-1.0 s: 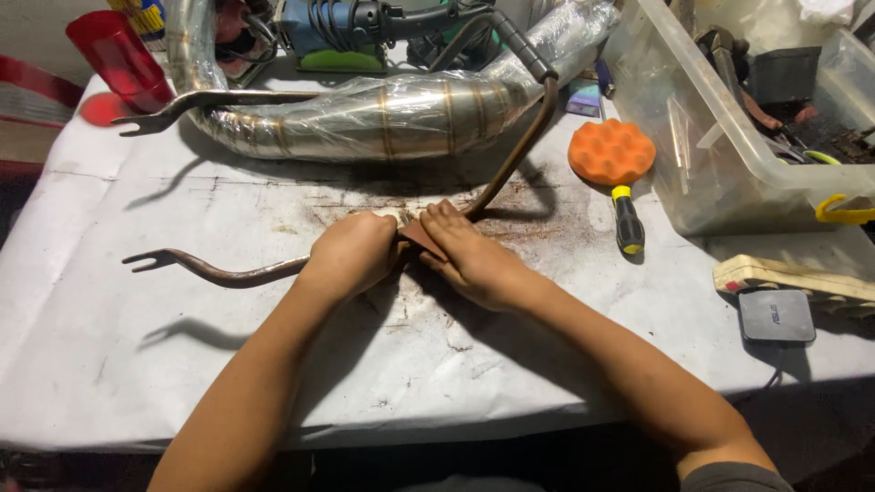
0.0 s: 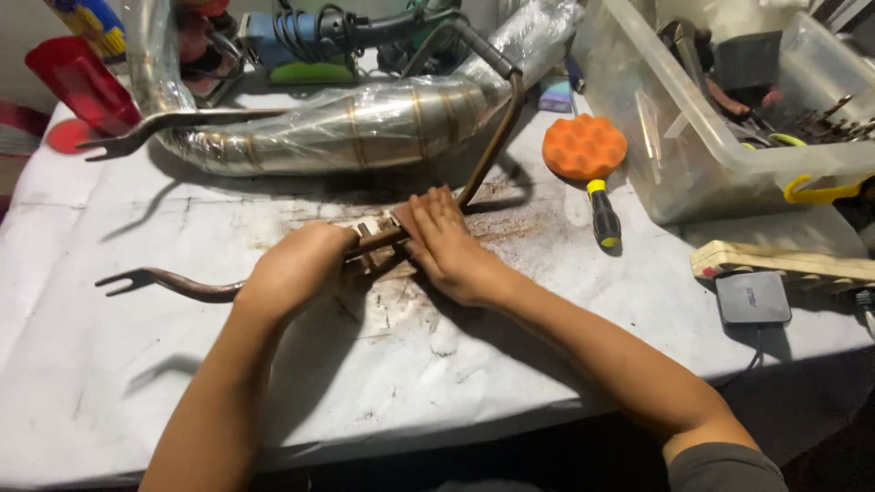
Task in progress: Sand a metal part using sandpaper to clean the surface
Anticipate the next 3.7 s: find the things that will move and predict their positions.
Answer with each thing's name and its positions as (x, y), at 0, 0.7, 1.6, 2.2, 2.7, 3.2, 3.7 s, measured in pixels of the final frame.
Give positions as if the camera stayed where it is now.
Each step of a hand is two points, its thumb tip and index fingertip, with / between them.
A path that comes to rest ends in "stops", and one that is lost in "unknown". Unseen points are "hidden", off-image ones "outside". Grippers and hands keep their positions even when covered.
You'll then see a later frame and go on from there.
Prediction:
brown sandpaper piece: (406, 219) (382, 245) (405, 249) (397, 251) (405, 241) (410, 226) (395, 235)
left hand: (342, 263)/(359, 249) (337, 267)/(346, 263) (341, 266)/(342, 261) (344, 259)/(341, 263) (348, 262)/(342, 265) (358, 268)/(347, 268) (355, 265)/(349, 258)
right hand: (407, 249)/(413, 198) (395, 278)/(383, 229) (428, 268)/(397, 228) (427, 268)/(389, 231) (413, 263)/(398, 224) (411, 240)/(404, 213) (401, 251)/(388, 226)

